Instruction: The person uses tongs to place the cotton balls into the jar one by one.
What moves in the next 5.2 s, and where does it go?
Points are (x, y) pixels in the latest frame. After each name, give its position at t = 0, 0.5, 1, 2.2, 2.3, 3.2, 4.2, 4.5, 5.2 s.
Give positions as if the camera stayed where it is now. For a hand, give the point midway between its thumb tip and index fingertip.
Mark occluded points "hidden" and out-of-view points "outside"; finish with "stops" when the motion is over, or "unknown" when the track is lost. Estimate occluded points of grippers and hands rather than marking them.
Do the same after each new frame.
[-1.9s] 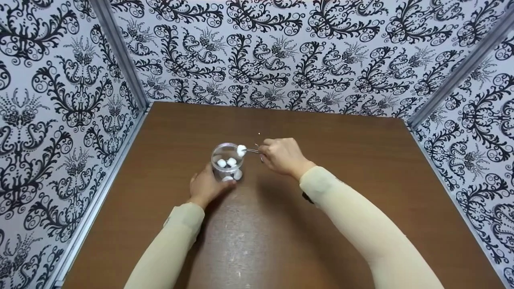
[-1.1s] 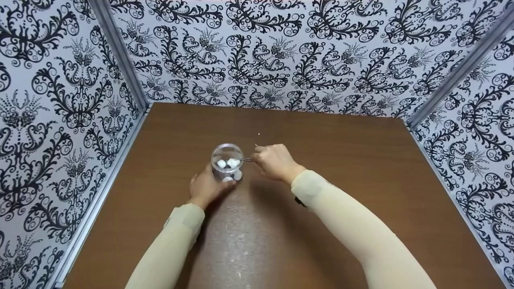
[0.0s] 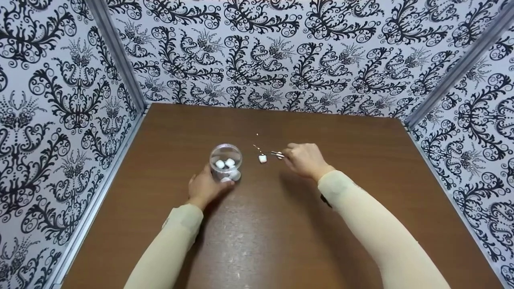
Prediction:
small metal tongs: (278, 154) (292, 157) (299, 158) (289, 158) (289, 158) (291, 158) (257, 154) (250, 157) (247, 161)
white cotton ball: (279, 155) (279, 155) (279, 155) (280, 155) (280, 155) (280, 154) (245, 151) (237, 154) hidden
right hand: (287, 159) (301, 162) (308, 164) (300, 164) (300, 164) (302, 164) (268, 158) (260, 161) (257, 165)

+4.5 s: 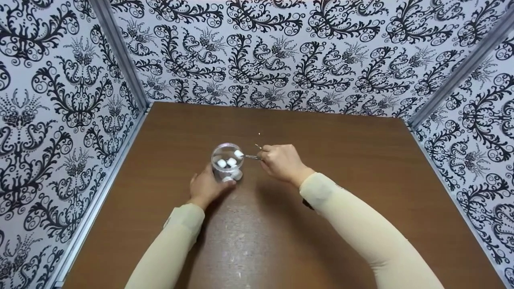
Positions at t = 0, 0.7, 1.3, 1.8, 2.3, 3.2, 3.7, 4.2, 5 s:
small metal tongs: (251, 157) (249, 161) (260, 157) (277, 158) (287, 160) (277, 159) (276, 158) (274, 160) (279, 161)
right hand: (262, 160) (258, 164) (269, 161) (286, 164) (295, 165) (287, 165) stops

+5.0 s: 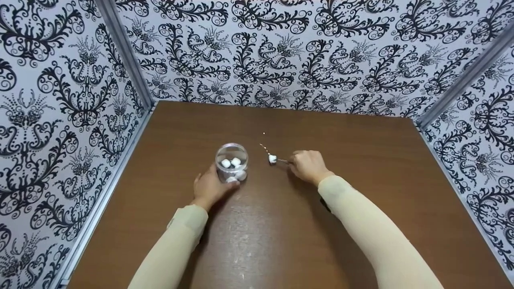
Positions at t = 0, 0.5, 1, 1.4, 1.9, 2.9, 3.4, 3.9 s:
small metal tongs: (284, 161) (286, 164) (278, 162) (262, 157) (251, 162) (261, 158) (280, 168) (284, 174)
white cotton ball: (272, 159) (274, 161) (264, 160) (249, 154) (237, 159) hidden hidden hidden
right hand: (292, 166) (295, 169) (285, 167) (271, 161) (260, 165) (269, 163) (289, 173) (293, 181)

